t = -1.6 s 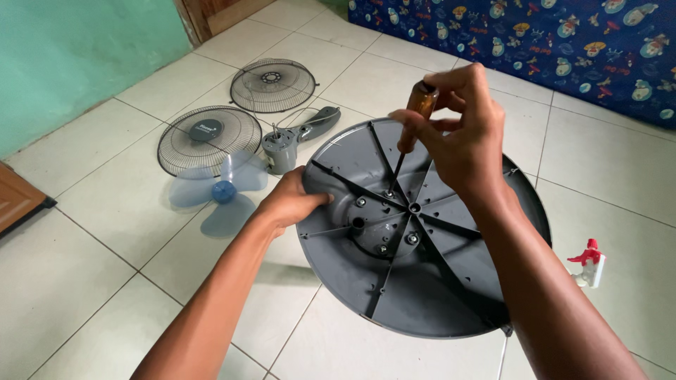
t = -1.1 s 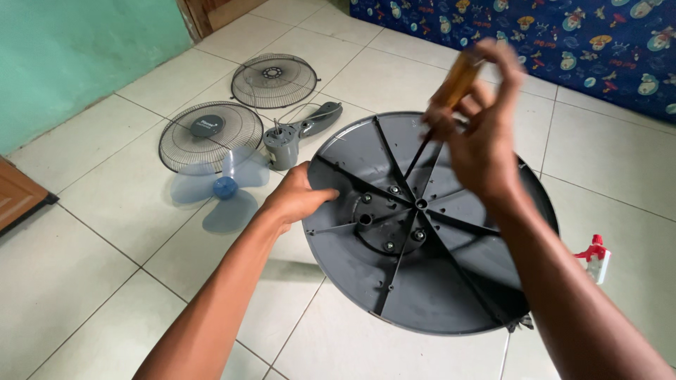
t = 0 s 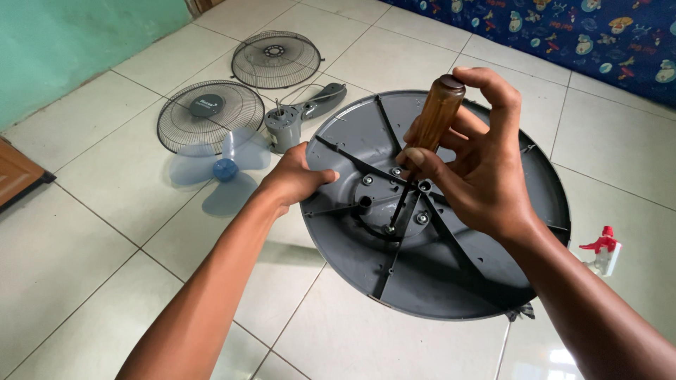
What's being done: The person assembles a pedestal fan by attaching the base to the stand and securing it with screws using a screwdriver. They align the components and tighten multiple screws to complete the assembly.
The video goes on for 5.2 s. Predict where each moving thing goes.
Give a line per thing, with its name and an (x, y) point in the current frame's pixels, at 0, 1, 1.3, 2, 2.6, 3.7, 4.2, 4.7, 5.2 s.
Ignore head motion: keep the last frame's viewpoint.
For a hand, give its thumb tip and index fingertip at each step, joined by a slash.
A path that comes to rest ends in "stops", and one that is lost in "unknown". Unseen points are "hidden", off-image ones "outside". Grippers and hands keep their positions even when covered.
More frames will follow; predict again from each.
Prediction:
amber-handled screwdriver: (421, 148) (422, 158) (420, 163) (413, 164) (412, 165) (410, 168) (423, 163) (420, 163) (427, 160)
right hand: (420, 151)/(458, 79) (435, 141)/(448, 95) (437, 146)/(446, 103) (430, 146)/(435, 115) (427, 151)/(444, 115) (421, 164)/(428, 115) (423, 157)/(446, 109) (431, 152)/(449, 113) (425, 179)/(445, 104)

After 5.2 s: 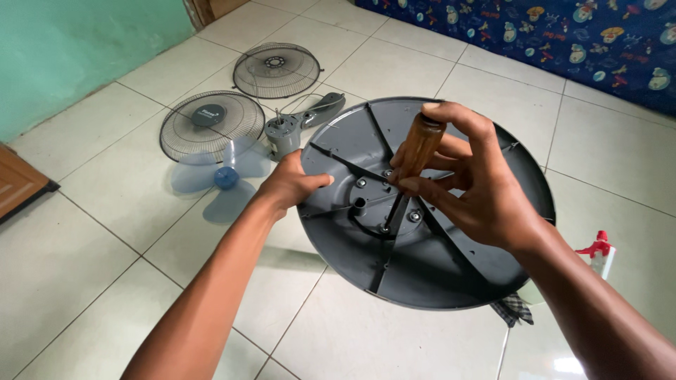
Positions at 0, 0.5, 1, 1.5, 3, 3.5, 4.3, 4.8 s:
amber-handled screwdriver: (413, 166) (446, 139) (446, 147) (442, 151) (441, 156) (441, 159) (447, 159) (442, 156)
right hand: (413, 184)/(427, 114) (439, 160)/(477, 79) (441, 165)/(475, 90) (434, 168)/(470, 98) (460, 144)/(474, 113) (443, 149)/(468, 105) (460, 143)/(493, 111) (458, 140)/(485, 114)

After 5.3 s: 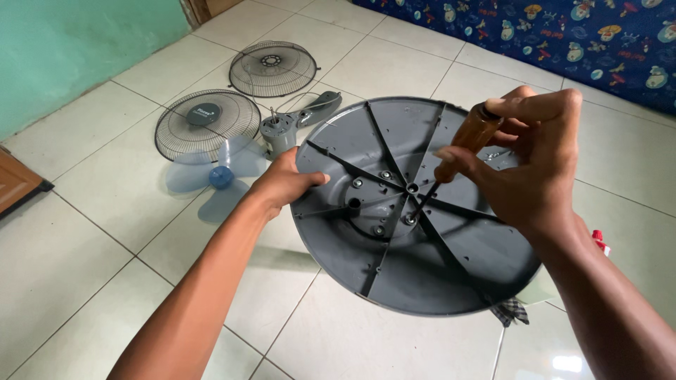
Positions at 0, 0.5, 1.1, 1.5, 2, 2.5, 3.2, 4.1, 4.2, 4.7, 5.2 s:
gray round fan base with stand pole: (418, 204) (394, 195) (404, 198) stops
amber-handled screwdriver: (456, 156) (450, 196) (431, 260) (426, 264) (419, 265) (420, 269) (422, 269) (425, 268) (428, 268) (409, 251) (408, 251)
left hand: (327, 178)/(322, 155) (327, 169)/(318, 140) (355, 190)/(348, 172) (356, 200)/(345, 195) (359, 204)/(353, 203) (357, 210)/(351, 210) stops
right hand: (449, 147)/(505, 108) (458, 193)/(484, 156) (433, 275)/(430, 252) (431, 282)/(424, 256) (421, 282)/(422, 266) (422, 275)/(423, 279) (423, 275)/(431, 269) (430, 270)/(422, 265) (431, 272)/(424, 262) (411, 265)/(407, 245) (410, 265)/(405, 246)

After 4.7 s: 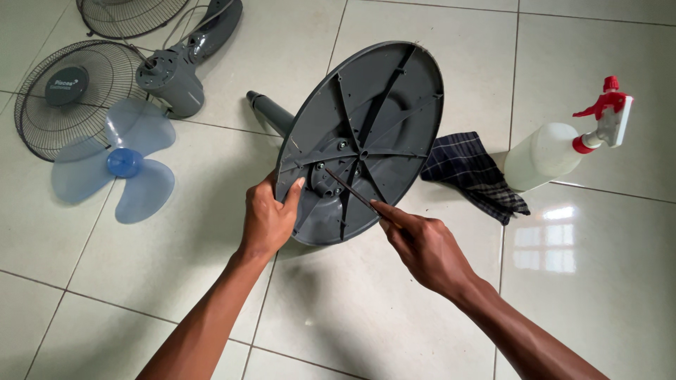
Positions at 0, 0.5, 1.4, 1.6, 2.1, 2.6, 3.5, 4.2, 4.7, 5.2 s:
amber-handled screwdriver: (378, 211) (377, 209) (381, 210) (389, 208) (386, 210) (390, 205) stops
left hand: (302, 179)/(297, 177) (301, 180)/(298, 177) (307, 181)/(299, 185) (311, 182)/(306, 182) (310, 181)/(306, 181) (312, 178)/(308, 177) (314, 176)/(309, 172) (318, 175)/(313, 172) (315, 175)/(308, 168) (315, 176)/(310, 173)
right hand: (384, 228)/(374, 202) (383, 227)/(374, 202) (383, 214)/(394, 223) (390, 219)/(404, 224) (383, 220)/(402, 213) (394, 215)/(405, 214) (391, 216)/(403, 213) (393, 217)/(408, 212) (393, 210)/(403, 199) (394, 215)/(406, 208)

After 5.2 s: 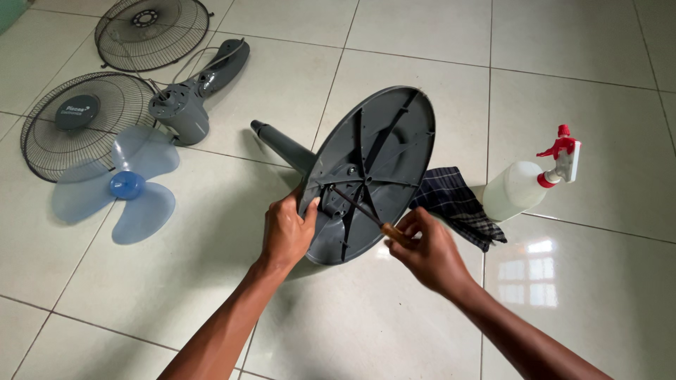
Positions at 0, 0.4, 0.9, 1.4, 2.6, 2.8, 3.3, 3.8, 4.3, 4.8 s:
amber-handled screwdriver: (383, 226) (383, 227) (385, 228) (387, 228) (406, 213) (405, 213) (406, 212) (410, 214) stops
right hand: (388, 237)/(398, 232) (387, 233)/(389, 241) (384, 234)/(394, 232) (391, 236)/(400, 229) (405, 223)/(401, 201) (404, 223)/(400, 201) (407, 226)/(399, 199) (409, 223)/(427, 213) (415, 227)/(425, 219) (413, 226)/(425, 220)

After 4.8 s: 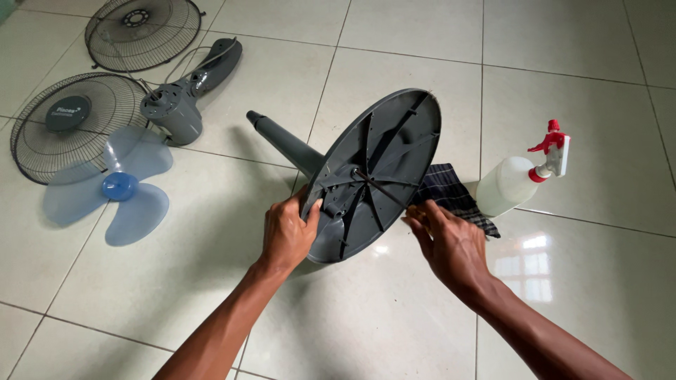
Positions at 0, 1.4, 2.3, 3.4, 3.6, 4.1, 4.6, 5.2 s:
gray round fan base with stand pole: (369, 175) (374, 176) (370, 176) (363, 139) (357, 126) (361, 130) (361, 132) (371, 153)
amber-handled screwdriver: (409, 209) (412, 209) (410, 209) (406, 242) (402, 237) (406, 234) (399, 237) (386, 240)
left hand: (319, 201)/(317, 196) (325, 203)/(323, 194) (321, 201)/(319, 200) (304, 179)/(298, 189) (294, 172)/(289, 177) (299, 176)/(292, 179) (300, 181)/(293, 181) (320, 190)/(319, 190)
right hand: (410, 221)/(422, 215) (413, 216)/(424, 221) (405, 220)/(418, 209) (411, 258)/(398, 232) (404, 252)/(391, 223) (407, 245)/(391, 214) (402, 246)/(390, 223) (382, 248)/(396, 246)

